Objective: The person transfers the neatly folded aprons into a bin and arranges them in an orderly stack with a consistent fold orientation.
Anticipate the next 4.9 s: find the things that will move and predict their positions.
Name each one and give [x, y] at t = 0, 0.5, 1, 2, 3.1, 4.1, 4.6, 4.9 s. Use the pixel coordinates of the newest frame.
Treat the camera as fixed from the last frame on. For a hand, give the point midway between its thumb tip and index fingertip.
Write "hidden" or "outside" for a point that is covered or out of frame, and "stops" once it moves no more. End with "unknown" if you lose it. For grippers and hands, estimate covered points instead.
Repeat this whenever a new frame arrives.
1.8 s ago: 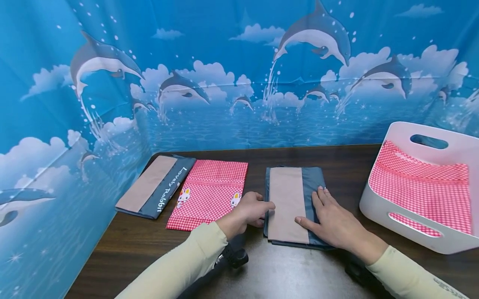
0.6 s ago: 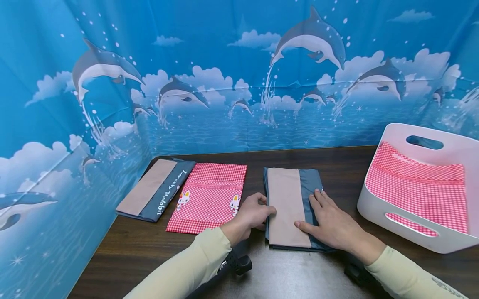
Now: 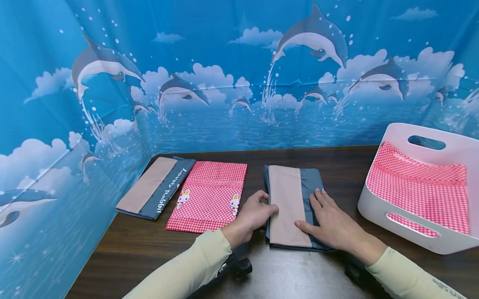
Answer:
folded blue and beige apron: [297, 207] [297, 207] [297, 208] [294, 207] [294, 208] [292, 188] [292, 176] [293, 177]
left hand: [270, 204] [267, 204] [267, 200] [264, 206] [265, 208] [261, 186] [259, 173] [260, 173]
right hand: [297, 210] [296, 210] [297, 208] [306, 198] [302, 213] [302, 191] [304, 178] [305, 179]

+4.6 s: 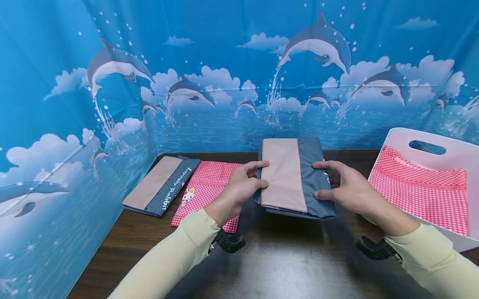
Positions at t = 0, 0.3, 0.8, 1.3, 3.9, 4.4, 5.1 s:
folded blue and beige apron: [295, 176] [297, 177] [303, 176] [318, 174] [430, 180] [432, 177] [437, 174]
left hand: [263, 173] [264, 173] [271, 171] [285, 169] [385, 169] [387, 163] [391, 161]
right hand: [307, 178] [307, 179] [315, 178] [331, 178] unknown

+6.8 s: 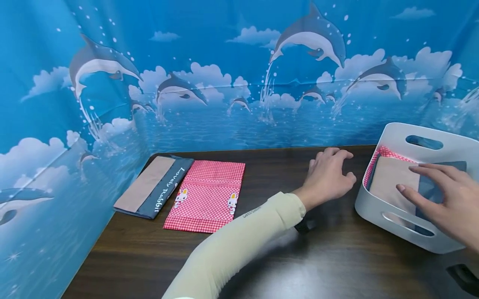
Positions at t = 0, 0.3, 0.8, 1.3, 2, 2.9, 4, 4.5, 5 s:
red gingham apron with rabbits: [207, 196] [207, 196] [207, 196] [207, 196] [207, 196] [208, 197] [224, 201] [231, 204] [252, 211]
left hand: [347, 165] [333, 170] [297, 177] [270, 179] [235, 182] [214, 190] [216, 187] [218, 198] [237, 206]
right hand: [398, 176] [381, 182] [360, 186] [349, 188] [342, 191] [344, 196] [319, 195] [295, 206] [285, 216]

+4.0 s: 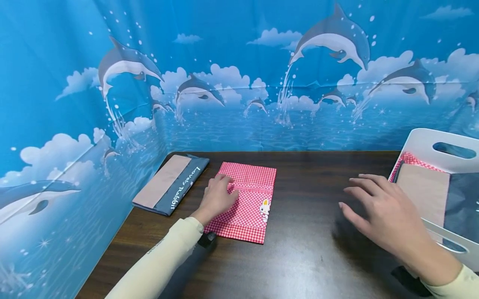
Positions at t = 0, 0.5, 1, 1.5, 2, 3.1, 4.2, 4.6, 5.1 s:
red gingham apron with rabbits: [239, 202] [246, 205] [267, 213] [278, 219] [294, 222] [303, 222] [301, 222] stops
left hand: [231, 188] [232, 199] [251, 207] [262, 213] [276, 219] [261, 216] [269, 220] [268, 217] [265, 216]
right hand: [338, 201] [311, 210] [300, 220] [292, 230] [309, 235] [341, 225] [322, 222] [321, 218] [325, 211]

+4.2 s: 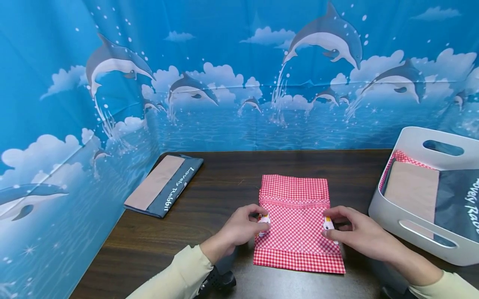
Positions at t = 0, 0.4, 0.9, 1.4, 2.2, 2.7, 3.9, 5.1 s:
red gingham apron with rabbits: [296, 222] [296, 223] [297, 225] [299, 225] [301, 227] [301, 226] [300, 204] [307, 190]
left hand: [264, 220] [263, 217] [261, 216] [259, 215] [263, 220] [263, 221] [255, 199] [256, 185]
right hand: [317, 220] [316, 217] [320, 209] [312, 213] [313, 218] [319, 220] [324, 199] [333, 183]

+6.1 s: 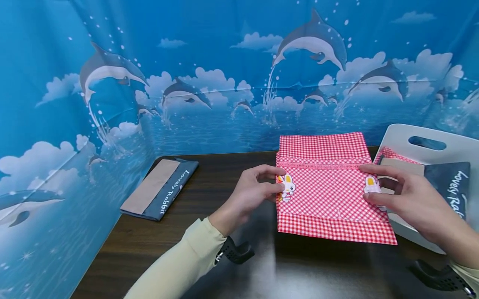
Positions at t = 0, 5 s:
red gingham apron with rabbits: [329, 186] [425, 186]
left hand: [279, 179] [304, 164]

